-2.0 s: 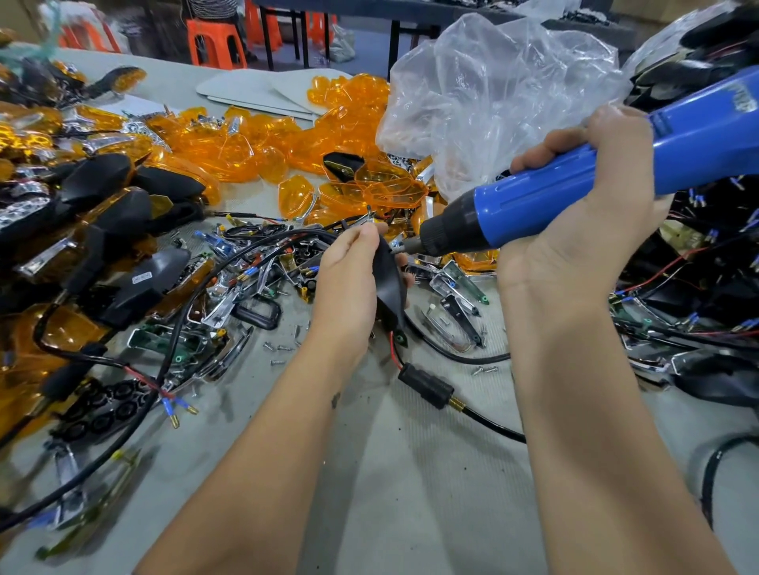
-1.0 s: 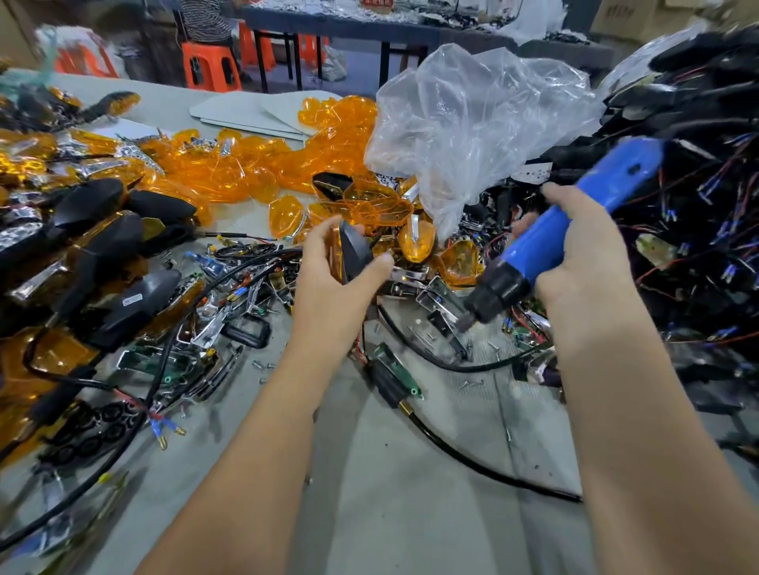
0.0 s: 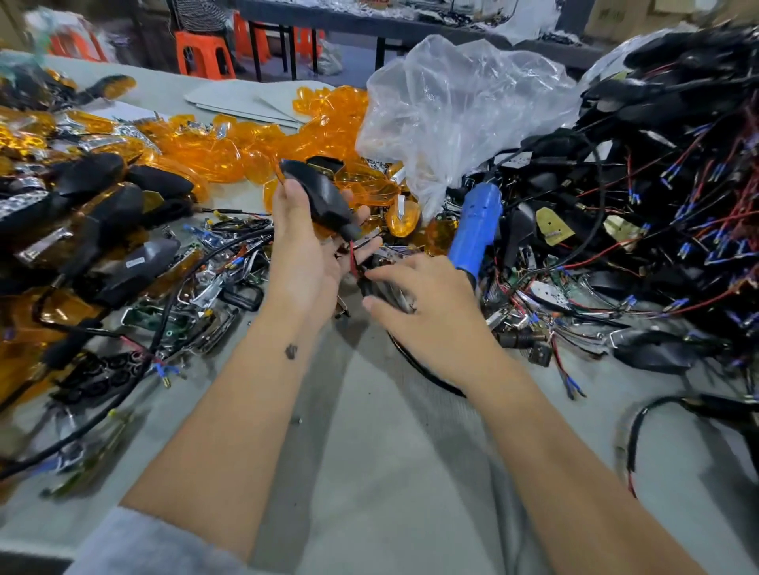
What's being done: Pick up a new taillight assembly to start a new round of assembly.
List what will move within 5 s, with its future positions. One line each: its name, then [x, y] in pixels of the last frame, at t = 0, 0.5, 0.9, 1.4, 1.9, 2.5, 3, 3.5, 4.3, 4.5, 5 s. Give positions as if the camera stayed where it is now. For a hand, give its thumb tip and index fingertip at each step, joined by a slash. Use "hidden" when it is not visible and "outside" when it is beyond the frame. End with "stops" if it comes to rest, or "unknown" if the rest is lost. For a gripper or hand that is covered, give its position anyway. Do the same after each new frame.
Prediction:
assembled black and amber taillight with cable: [318, 196] [251, 118] [130, 82] [161, 172] stops
clear plastic bag: [465, 113] [465, 113] [465, 113] [465, 113] [465, 113] [465, 113] [466, 93] [507, 51] [486, 67] stops
left hand: [292, 184]/[316, 183] [263, 157]/[258, 122] [139, 104]/[132, 96] [96, 182]/[84, 122] [278, 185]/[260, 143] [319, 157]/[314, 150] [349, 186]/[353, 182] [343, 179]/[352, 175] [337, 203]/[327, 173] [328, 201]/[318, 176] [307, 188]/[281, 173]
right hand: [367, 294]/[367, 268] [324, 250]/[331, 229] [263, 261]/[301, 282] [107, 305]/[90, 266] [275, 272]/[270, 257] [323, 233]/[315, 228] [374, 134]/[372, 142] [451, 68]/[456, 53] [375, 218]/[368, 188] [382, 209]/[381, 203] [344, 224]/[342, 200]

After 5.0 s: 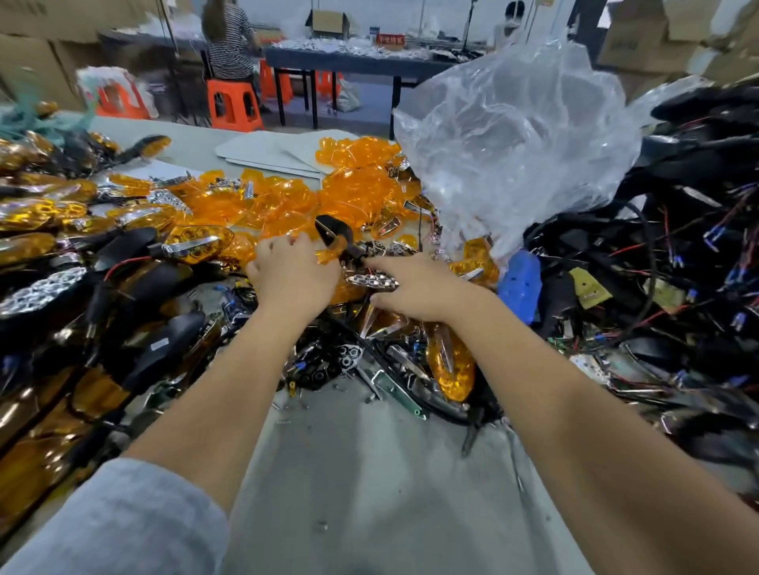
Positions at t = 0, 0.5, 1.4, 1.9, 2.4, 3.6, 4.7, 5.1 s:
blue electric screwdriver: [517, 296] [517, 296] [514, 301] [512, 300] [517, 304] [543, 294] stops
black taillight base with white LED board and cable: hidden hidden [561, 300] [560, 293] [662, 240] [327, 260] [330, 276] [414, 276]
chrome multi-hole LED reflector plate: hidden hidden hidden hidden hidden hidden [378, 265] [476, 273]
left hand: [333, 254]/[307, 237] [429, 301]/[449, 273] [516, 339]/[525, 325] [509, 326]/[509, 304] [508, 322]/[509, 309] [335, 270]/[357, 266] [343, 280]/[349, 281] [413, 272]/[425, 274]
right hand: [370, 290]/[366, 263] [483, 281]/[473, 290] [707, 267]/[712, 246] [538, 301]/[564, 309] [598, 257]/[657, 254] [406, 293]/[390, 287] [383, 268]/[388, 261] [489, 259]/[483, 249]

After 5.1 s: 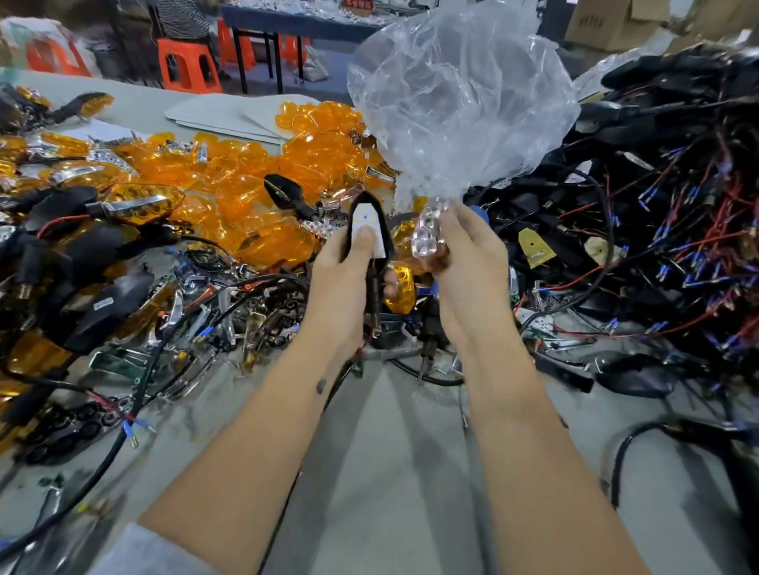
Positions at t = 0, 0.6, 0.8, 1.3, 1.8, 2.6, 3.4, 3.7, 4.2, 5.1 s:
black taillight base with white LED board and cable: [368, 231] [375, 249] [376, 253] [400, 268] [399, 271] [403, 268] [402, 279] [402, 281] [401, 278] [323, 232]
chrome multi-hole LED reflector plate: [428, 229] [405, 266] [426, 259] [410, 252] [405, 256] [413, 270] [409, 270] [409, 273] [404, 270] [321, 220]
left hand: [368, 228]/[379, 231] [382, 264]/[391, 250] [363, 261]/[390, 244] [382, 262]/[406, 238] [403, 265]/[412, 235] [410, 278]/[406, 231] [394, 257]/[418, 250] [402, 262]/[421, 251] [415, 274]/[417, 239] [332, 233]/[336, 211]
right hand: [441, 215]/[435, 205] [399, 277]/[402, 268] [422, 250]/[418, 263] [420, 247]/[430, 230] [409, 252]/[422, 227] [425, 235]/[421, 217] [429, 232]/[421, 207] [421, 238]/[423, 215] [419, 237]/[404, 233] [322, 311]/[338, 318]

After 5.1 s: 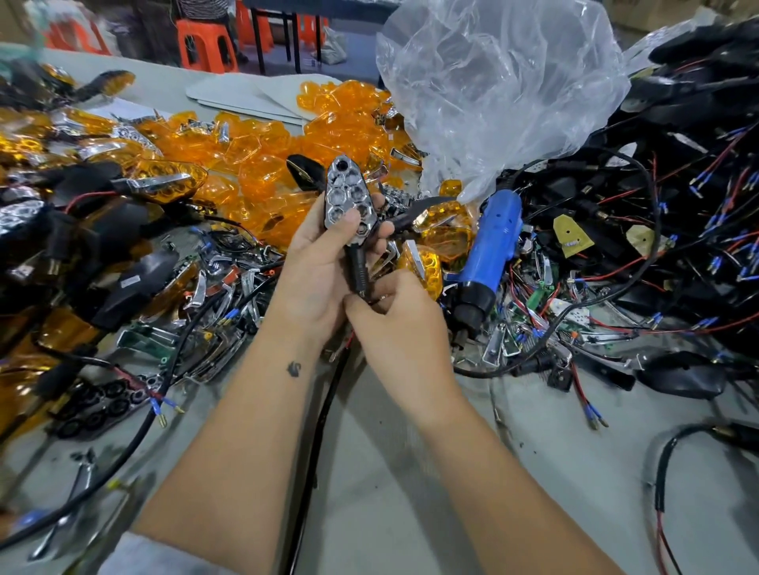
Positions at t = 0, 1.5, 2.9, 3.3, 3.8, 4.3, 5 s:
black taillight base with white LED board and cable: [351, 211] [344, 203] [377, 207] [380, 208] [361, 216] [335, 218] [312, 215]
chrome multi-hole LED reflector plate: [349, 199] [343, 192] [377, 197] [380, 200] [358, 206] [333, 207] [310, 205]
amber lens with chrome stripe: [420, 268] [420, 268] [420, 268] [420, 268] [420, 268] [439, 265] [419, 221]
left hand: [360, 213]/[364, 190] [351, 201]/[352, 182] [361, 227]/[378, 176] [377, 229]/[377, 179] [370, 224]/[372, 201] [338, 217]/[347, 219] [315, 211]/[312, 207]
right hand: [348, 294]/[364, 302] [381, 296]/[371, 322] [391, 307]/[390, 332] [393, 304]/[395, 331] [393, 300]/[392, 328] [454, 288]/[476, 313] [435, 234]/[430, 211]

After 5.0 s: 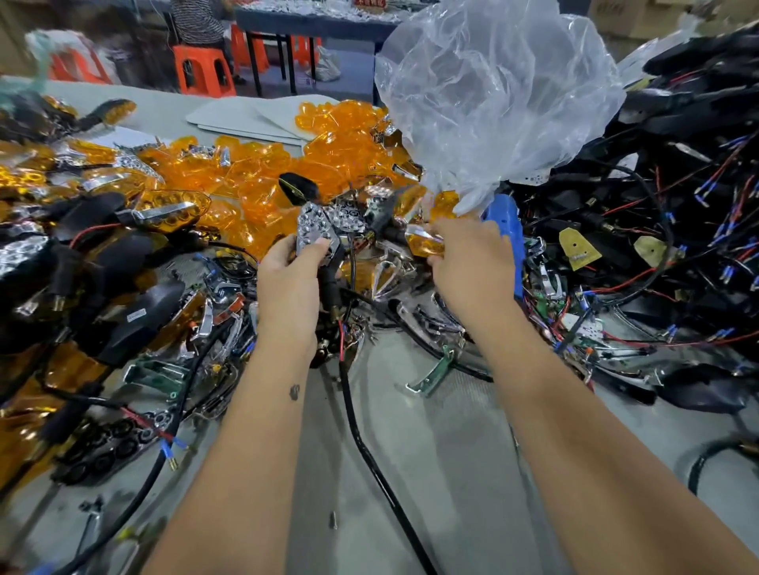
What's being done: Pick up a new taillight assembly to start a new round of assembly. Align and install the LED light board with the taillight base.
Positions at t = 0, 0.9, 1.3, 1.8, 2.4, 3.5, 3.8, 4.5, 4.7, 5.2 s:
black taillight base with white LED board and cable: [319, 241] [337, 240] [392, 259] [393, 282] [390, 296] hidden hidden hidden hidden hidden
chrome multi-hole LED reflector plate: [317, 231] [334, 232] [390, 251] [396, 274] [393, 284] hidden hidden hidden hidden hidden
amber lens with chrome stripe: [425, 241] hidden hidden hidden [439, 256] hidden hidden hidden hidden hidden
amber lens cover: hidden [402, 248] [438, 253] [440, 255] [371, 261] [426, 250] [432, 257] [426, 256] [425, 256] [427, 264]
chrome trim strip with green back: [433, 373] [433, 373] [433, 373] [433, 373] [429, 378] [498, 261] [467, 264] [445, 252] [444, 252] [437, 258]
left hand: [322, 236]/[318, 233] [339, 239]/[323, 221] [402, 262]/[400, 227] [396, 240]/[394, 264] [375, 242]/[371, 275] [419, 264]/[402, 231] [438, 275]/[425, 247] [432, 279]/[432, 244] [432, 279]/[434, 251] [426, 274]/[440, 247]
right hand: [442, 252]/[436, 229] [389, 268]/[401, 236] [419, 270]/[449, 240] [420, 273]/[447, 244] [429, 388]/[422, 376] [473, 258]/[469, 230] [468, 255]/[463, 225] [442, 264]/[447, 250] [441, 264]/[449, 250] [440, 269]/[441, 252]

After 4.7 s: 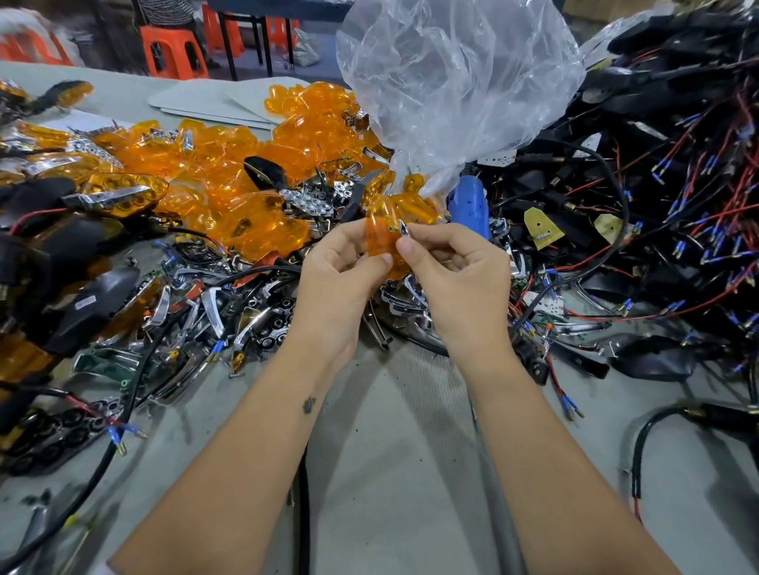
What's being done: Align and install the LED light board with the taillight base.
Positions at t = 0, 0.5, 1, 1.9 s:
chrome trim strip with green back: [402, 230] [395, 236] [386, 238] [364, 227]
left hand: [392, 259]/[392, 229] [384, 253]/[397, 225] [370, 225]/[373, 214] [378, 229]/[374, 221]
right hand: [399, 242]/[407, 228] [398, 247]/[398, 230] [405, 238]/[404, 240] [386, 237]/[388, 257]

